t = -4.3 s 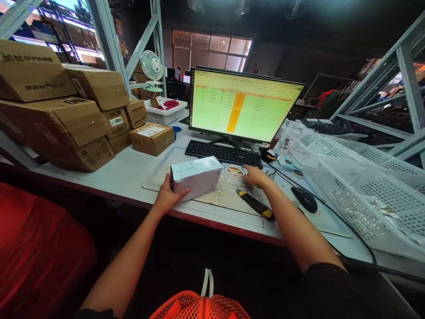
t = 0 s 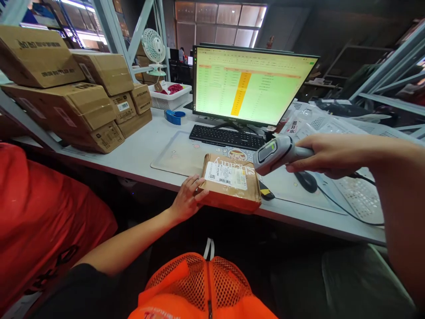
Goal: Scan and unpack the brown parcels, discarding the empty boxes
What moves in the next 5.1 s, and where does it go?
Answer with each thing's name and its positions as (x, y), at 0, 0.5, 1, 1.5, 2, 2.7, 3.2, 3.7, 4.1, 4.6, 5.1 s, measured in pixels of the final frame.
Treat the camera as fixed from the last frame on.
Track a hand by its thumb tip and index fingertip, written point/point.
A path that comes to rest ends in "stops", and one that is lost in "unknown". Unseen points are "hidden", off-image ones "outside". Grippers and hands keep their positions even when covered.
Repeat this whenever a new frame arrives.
brown cardboard parcel: (230, 183) (228, 175) (205, 159) (206, 157) (209, 157) (206, 161) (195, 144) (216, 171) (216, 173) (210, 171) (215, 173)
grey barcode scanner: hidden (274, 159) (276, 163) (277, 167) (279, 171) stops
black and yellow utility knife: (265, 191) (265, 191) (265, 191) (265, 191) (250, 176) (228, 197) (241, 219) (267, 189) (276, 201) (309, 230) (260, 172)
left hand: (202, 197)/(207, 191) (208, 195)/(196, 155) (193, 170)/(171, 143) (195, 169)/(178, 146) (200, 171)/(184, 145) (198, 175)/(212, 144) (198, 165)/(187, 131) (198, 186)/(195, 154) (198, 187)/(195, 156) (198, 182)/(196, 159) (196, 184)/(198, 161)

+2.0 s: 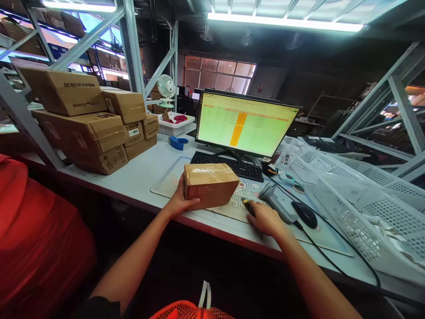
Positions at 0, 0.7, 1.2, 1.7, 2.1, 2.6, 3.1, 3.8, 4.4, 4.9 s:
brown cardboard parcel: (210, 184) (207, 189) (198, 172) (216, 200) (216, 202) (211, 199) (215, 202) (219, 204) (200, 195) (205, 195)
black and yellow utility knife: (250, 208) (236, 232) (247, 258) (269, 224) (278, 239) (312, 272) (263, 211) (188, 189) (267, 206) hidden
left hand: (200, 199)/(186, 171) (199, 203)/(214, 173) (199, 193)/(192, 160) (198, 215)/(196, 181) (198, 216)/(196, 183) (199, 211)/(196, 186) (195, 213)/(199, 188) (195, 215)/(200, 189) (187, 191)/(183, 166) (208, 196)/(204, 184)
right hand: (249, 212)/(248, 203) (237, 202)/(231, 183) (242, 226)/(238, 208) (253, 197)/(245, 185) (257, 207)/(249, 193) (265, 214)/(259, 199) (257, 199)/(251, 183) (214, 180)/(207, 180) (270, 210)/(258, 198) (237, 191)/(235, 183)

